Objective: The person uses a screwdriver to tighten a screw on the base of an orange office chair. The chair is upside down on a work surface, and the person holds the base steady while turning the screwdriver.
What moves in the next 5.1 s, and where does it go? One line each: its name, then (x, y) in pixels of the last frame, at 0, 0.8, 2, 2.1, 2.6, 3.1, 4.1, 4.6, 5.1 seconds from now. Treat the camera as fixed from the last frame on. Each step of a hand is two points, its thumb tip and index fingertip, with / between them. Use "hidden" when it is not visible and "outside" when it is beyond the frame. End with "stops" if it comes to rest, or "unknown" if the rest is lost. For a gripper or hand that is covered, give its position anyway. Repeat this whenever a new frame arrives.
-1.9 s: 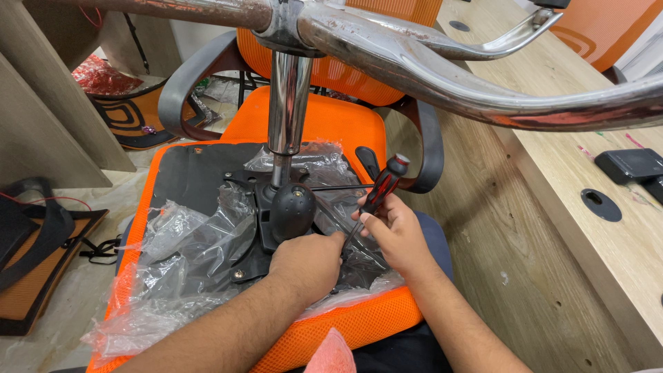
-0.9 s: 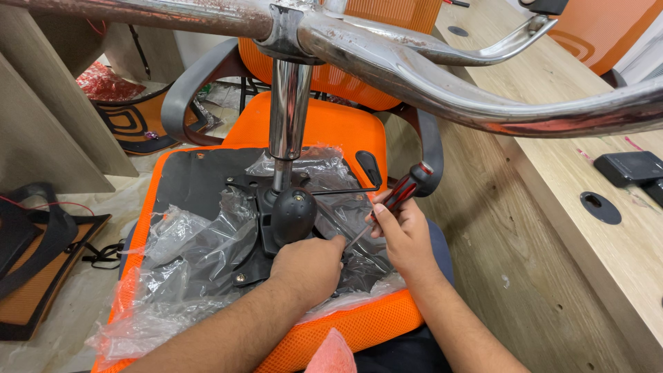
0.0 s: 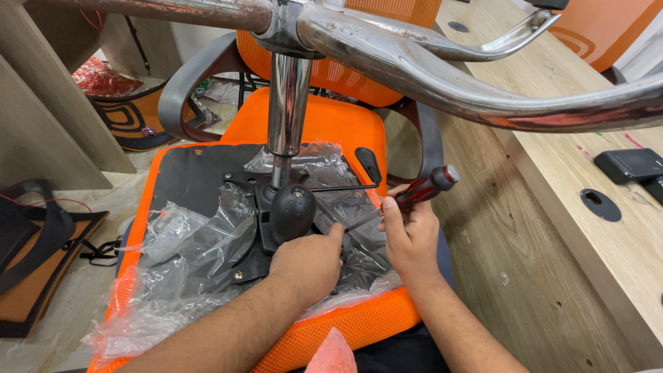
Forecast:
red and black screwdriver: (406, 199) (395, 200) (389, 204) (383, 202) (391, 201) (375, 206) (401, 200) (391, 202) (394, 199)
left hand: (338, 264)/(332, 242) (338, 266)/(328, 242) (337, 266)/(329, 239) (337, 267)/(328, 240) (338, 266)/(329, 234) (336, 268)/(329, 213) stops
right hand: (388, 200)/(391, 196) (376, 204)/(379, 200) (366, 208)/(372, 207) (365, 210)/(371, 205) (368, 206)/(376, 200) (355, 216)/(362, 206) (385, 203)/(383, 197) (369, 208)/(370, 201) (372, 205)/(371, 200)

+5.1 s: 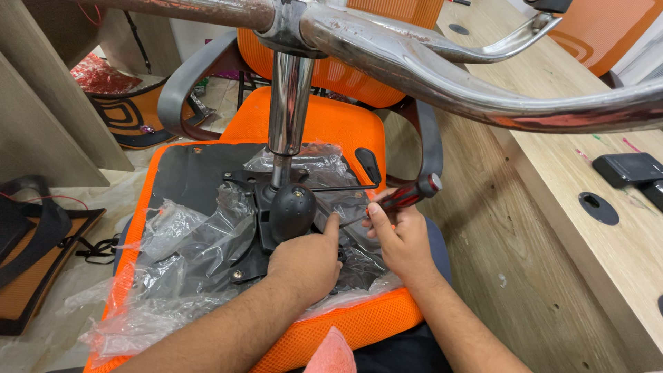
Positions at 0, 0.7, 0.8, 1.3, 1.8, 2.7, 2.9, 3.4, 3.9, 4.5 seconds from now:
right hand: (372, 206)/(371, 202) (370, 208)/(373, 203) (375, 207)/(378, 203) (385, 199)/(384, 198) (377, 203)/(378, 199) (366, 213)/(366, 209) (366, 214)/(365, 209) (364, 214)/(364, 208) (371, 212)/(370, 206) (373, 210)/(373, 206)

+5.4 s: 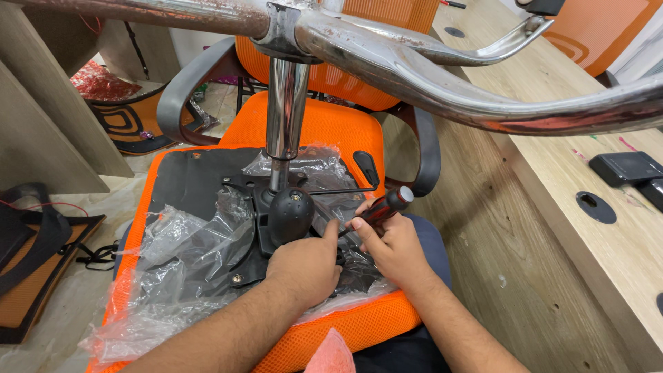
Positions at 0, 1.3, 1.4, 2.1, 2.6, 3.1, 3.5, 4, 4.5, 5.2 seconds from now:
red and black screwdriver: (375, 212) (390, 211) (399, 210) (385, 211) (381, 212) (397, 215) (375, 208) (387, 210) (376, 207) (401, 209)
left hand: (335, 274)/(329, 222) (336, 274)/(327, 247) (336, 274)/(327, 243) (336, 274)/(329, 235) (334, 276)/(326, 242) (336, 274)/(327, 232) (337, 275)/(328, 239) (337, 273)/(326, 249) (336, 275)/(329, 225) (336, 273)/(326, 244)
right hand: (355, 221)/(356, 220) (369, 217)/(372, 209) (377, 213)/(381, 206) (361, 220)/(363, 220) (358, 221)/(364, 216) (371, 218)/(378, 208) (353, 220)/(356, 214) (366, 216)/(367, 210) (355, 220)/(355, 215) (381, 209)/(380, 201)

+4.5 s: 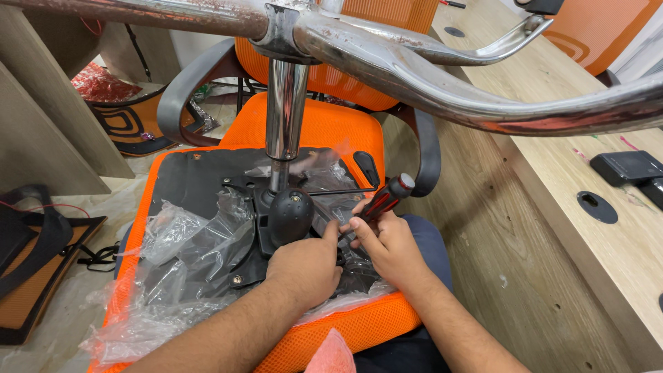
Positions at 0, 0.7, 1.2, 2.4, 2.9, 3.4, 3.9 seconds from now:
red and black screwdriver: (376, 207) (401, 209) (380, 208) stops
left hand: (336, 275)/(329, 225) (336, 274)/(326, 245) (336, 275)/(329, 230) (336, 275)/(326, 245) (335, 275)/(326, 245) (335, 275)/(326, 249) (334, 270)/(330, 255)
right hand: (355, 220)/(356, 215) (381, 209)/(380, 201) (361, 218)/(363, 208) (356, 223)/(358, 214) (357, 222)/(358, 212) (359, 219)/(363, 213) (354, 223)/(361, 209)

